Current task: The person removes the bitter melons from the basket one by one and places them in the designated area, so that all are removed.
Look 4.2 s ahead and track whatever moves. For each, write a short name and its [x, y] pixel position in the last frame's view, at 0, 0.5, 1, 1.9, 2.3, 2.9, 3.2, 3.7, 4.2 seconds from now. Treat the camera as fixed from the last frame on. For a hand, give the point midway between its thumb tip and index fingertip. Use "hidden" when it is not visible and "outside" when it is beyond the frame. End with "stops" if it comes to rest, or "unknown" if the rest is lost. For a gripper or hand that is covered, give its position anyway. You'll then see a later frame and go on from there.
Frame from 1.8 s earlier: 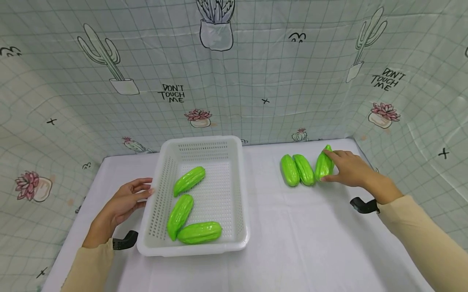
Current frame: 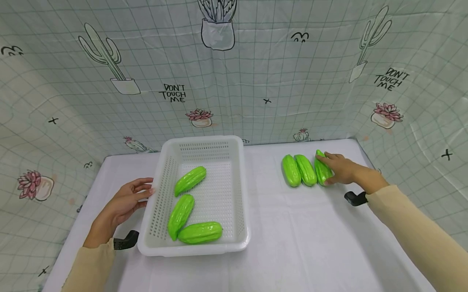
right hand: [321, 170] [322, 170] [321, 170] [304, 162] [289, 165] [255, 179] [236, 188] [217, 199] [205, 210]

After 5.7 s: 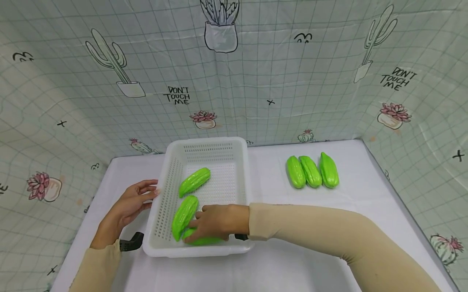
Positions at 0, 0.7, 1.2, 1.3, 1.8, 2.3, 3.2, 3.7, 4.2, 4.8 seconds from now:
green bitter melon: [203, 236] [206, 229] [212, 208] [216, 204] [231, 190] [253, 179] [289, 192] [297, 201] [304, 208] [304, 209]
right hand: [209, 240] [211, 228] [217, 208] [220, 205] [235, 192] [259, 181] [293, 192] [302, 202] [306, 208] [306, 209]

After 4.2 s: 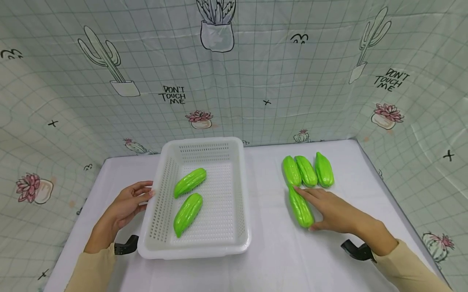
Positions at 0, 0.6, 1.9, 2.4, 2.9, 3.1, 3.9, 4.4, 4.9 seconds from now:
right hand: [302, 207] [302, 209] [300, 199] [287, 195] [268, 191] [255, 190] [215, 193] [201, 199] [192, 207]

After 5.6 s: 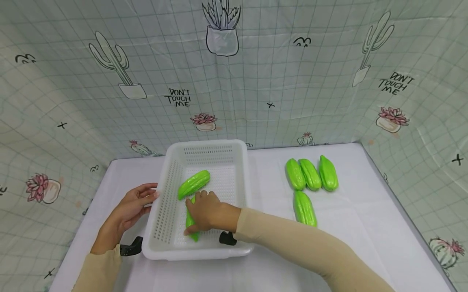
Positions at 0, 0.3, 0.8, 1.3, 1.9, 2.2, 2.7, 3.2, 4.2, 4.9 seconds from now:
green bitter melon: [192, 219] [195, 219] [197, 216] [197, 216] [199, 217] [202, 208] [214, 198] [234, 192] [302, 192] [325, 199]
right hand: [190, 216] [194, 219] [197, 221] [199, 221] [200, 223] [202, 215] [215, 205] [233, 199] [298, 197] [321, 203]

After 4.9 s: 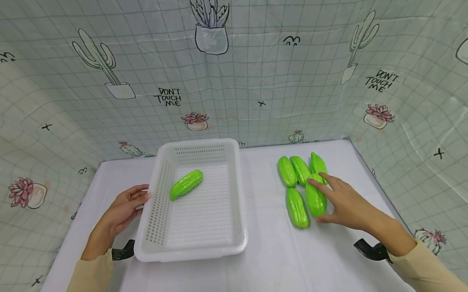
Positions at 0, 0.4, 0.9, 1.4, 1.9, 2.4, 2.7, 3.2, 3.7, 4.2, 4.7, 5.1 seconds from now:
green bitter melon: [316, 195] [319, 202] [317, 207] [315, 207] [314, 206] [312, 204] [311, 203] [311, 203] [308, 198] stops
right hand: [312, 200] [315, 205] [313, 209] [312, 208] [311, 207] [310, 205] [310, 205] [311, 205] [308, 201] [291, 192] [268, 185] [252, 182]

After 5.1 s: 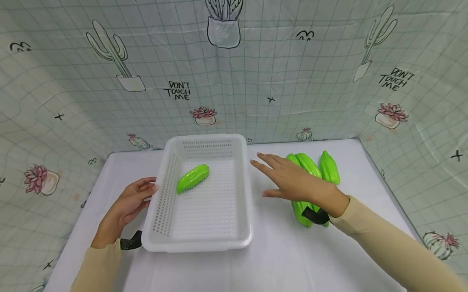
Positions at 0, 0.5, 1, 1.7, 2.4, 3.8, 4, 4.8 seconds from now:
right hand: [259, 178] [243, 178] unknown

